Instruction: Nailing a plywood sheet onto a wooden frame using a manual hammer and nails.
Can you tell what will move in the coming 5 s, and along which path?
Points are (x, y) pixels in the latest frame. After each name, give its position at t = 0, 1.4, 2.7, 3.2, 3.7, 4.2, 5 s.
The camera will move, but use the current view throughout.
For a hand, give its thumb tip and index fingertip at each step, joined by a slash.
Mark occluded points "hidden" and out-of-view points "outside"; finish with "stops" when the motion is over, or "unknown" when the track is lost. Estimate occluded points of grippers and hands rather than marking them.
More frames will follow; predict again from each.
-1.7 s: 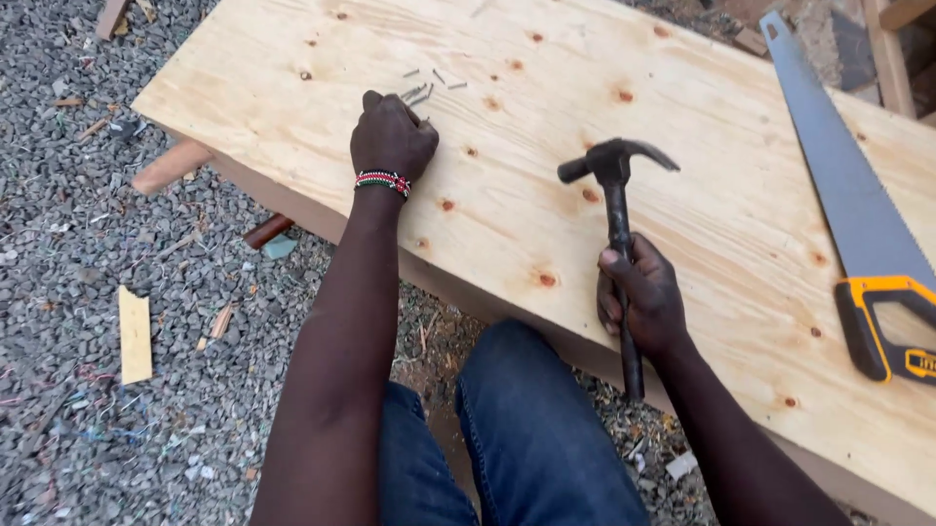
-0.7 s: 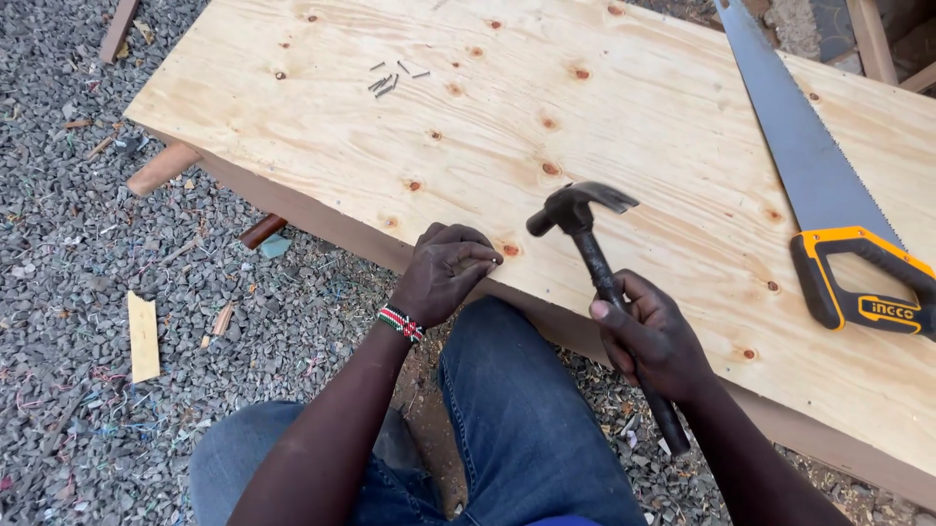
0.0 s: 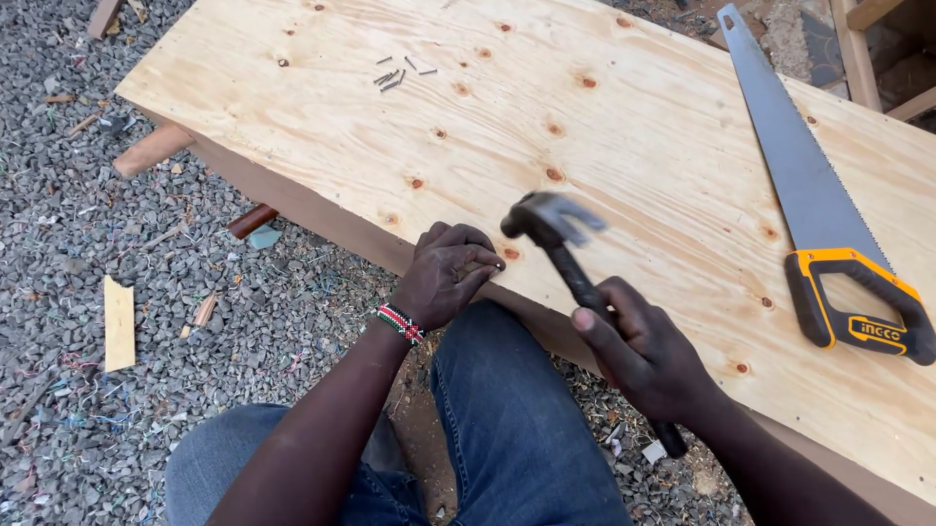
black claw hammer: (579, 285) (574, 292) (668, 221) (666, 219) (628, 212) (561, 132) (177, 84)
small steel nail: hidden hidden hidden hidden hidden (124, 112) (150, 81)
left hand: (497, 271)/(499, 264) (479, 286)/(494, 229) (432, 78)/(429, 73) (436, 113)/(429, 115) (280, 151)/(273, 134) (118, 110)/(110, 98) (150, 90)/(152, 82)
right hand: (582, 316)/(583, 330) (565, 331)/(588, 338) (656, 245)/(670, 262) (656, 247)/(671, 265) (629, 244)/(649, 253) (556, 209)/(546, 196) (225, 134)/(245, 159)

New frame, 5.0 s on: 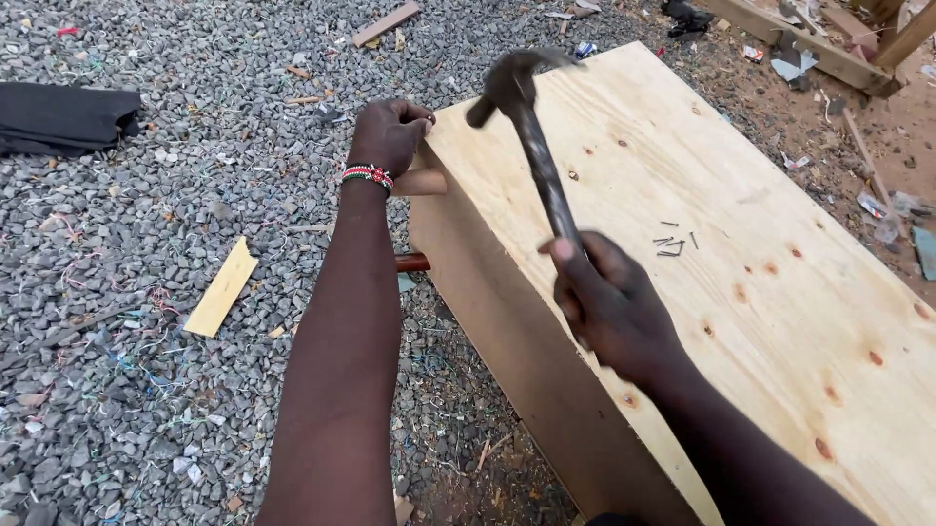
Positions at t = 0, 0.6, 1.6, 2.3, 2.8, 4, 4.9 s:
black claw hammer: (544, 172) (477, 102) (482, 143) (511, 174) (877, 426) (778, 386) (581, 84)
left hand: (427, 126)/(430, 120) (428, 129)/(432, 123) (398, 148)/(412, 98) (405, 150)/(414, 105) (638, 216)/(645, 205) (401, 136)/(403, 147) (581, 50)/(586, 52)
right hand: (561, 241)/(545, 265) (493, 154)/(499, 185) (495, 178)/(517, 210) (531, 219)/(543, 252) (787, 477)/(793, 504) (745, 423)/(753, 457) (549, 60)/(561, 90)

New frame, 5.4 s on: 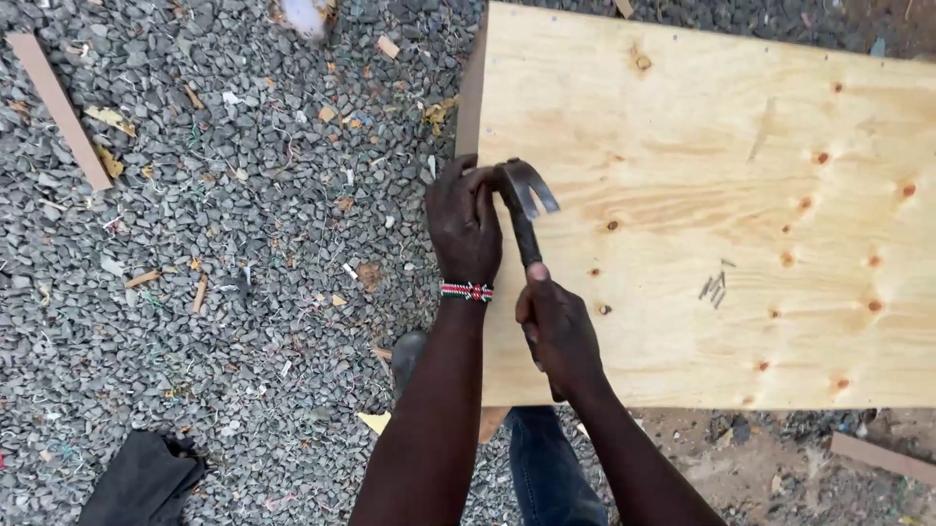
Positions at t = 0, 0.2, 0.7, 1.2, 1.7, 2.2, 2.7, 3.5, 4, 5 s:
black claw hammer: (528, 245) (560, 241) (530, 239) (596, 250) (544, 244) (650, 482) (667, 515) outside outside (514, 460)
small steel nail: hidden hidden hidden hidden hidden hidden hidden (455, 381) (466, 392) (476, 381)
left hand: (486, 175)/(491, 166) (482, 176)/(487, 166) (459, 188)/(458, 151) (447, 198)/(458, 153) (456, 192)/(464, 152) (705, 272)/(714, 250) (687, 254)/(677, 249) (451, 375)/(455, 361) (463, 393)/(469, 376) (468, 383)/(477, 374)
right hand: (542, 267)/(520, 318) (559, 277)/(530, 320) (532, 282)/(535, 304) (562, 276)/(546, 309) (547, 284)/(546, 331) (631, 501)/outside outside outside outside (510, 492)/(476, 517)

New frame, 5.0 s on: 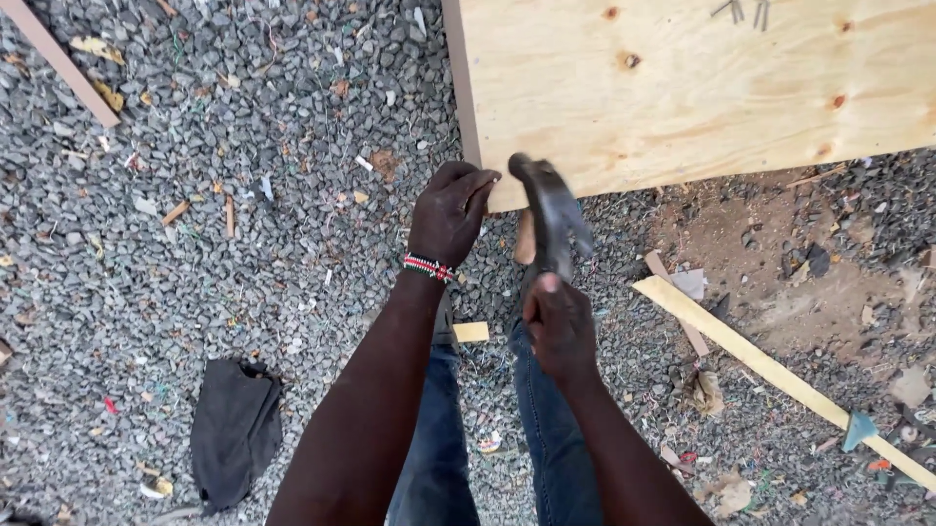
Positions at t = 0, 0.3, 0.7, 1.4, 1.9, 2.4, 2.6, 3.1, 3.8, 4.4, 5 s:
black claw hammer: (550, 248) (557, 239) (533, 235) (530, 224) (523, 225) (619, 306) (654, 297) (728, 283) (667, 299) (619, 326) (644, 302)
left hand: (486, 182)/(494, 173) (484, 184)/(493, 174) (488, 203)/(472, 168) (489, 202)/(475, 173) (479, 206)/(475, 170) (433, 187)/(430, 184) (460, 114)/(453, 130) (683, 37)/(676, 35) (490, 161)/(492, 157) (579, 200)/(581, 192) (582, 194)/(585, 189)
right hand: (551, 277)/(520, 317) (539, 285)/(530, 317) (547, 262)/(524, 308) (543, 253)/(533, 298) (539, 251)/(543, 297) (625, 329)/(594, 373) (650, 322)/(617, 364) (709, 313)/(669, 350) (661, 326)/(623, 368) (616, 352)/(579, 391) (631, 331)/(579, 360)

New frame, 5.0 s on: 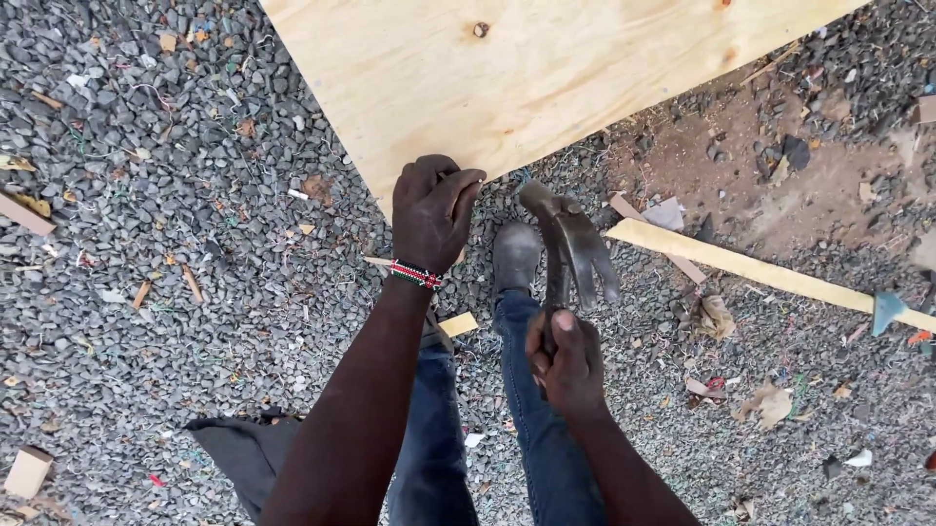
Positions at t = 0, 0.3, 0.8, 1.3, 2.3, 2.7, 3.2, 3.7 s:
black claw hammer: (560, 278) (528, 248) (562, 281) (544, 225) outside outside stops
left hand: (476, 178)/(479, 172) (476, 180)/(476, 176) (475, 185)/(468, 135) (457, 188)/(454, 120) (544, 202)/(472, 141) (572, 41)/(475, 80) (564, 31)/(459, 59) (652, 390)/(638, 386)
right hand: (564, 307)/(523, 347) (542, 284)/(514, 328) (540, 294)/(521, 318) (549, 256)/(532, 290) outside outside outside outside

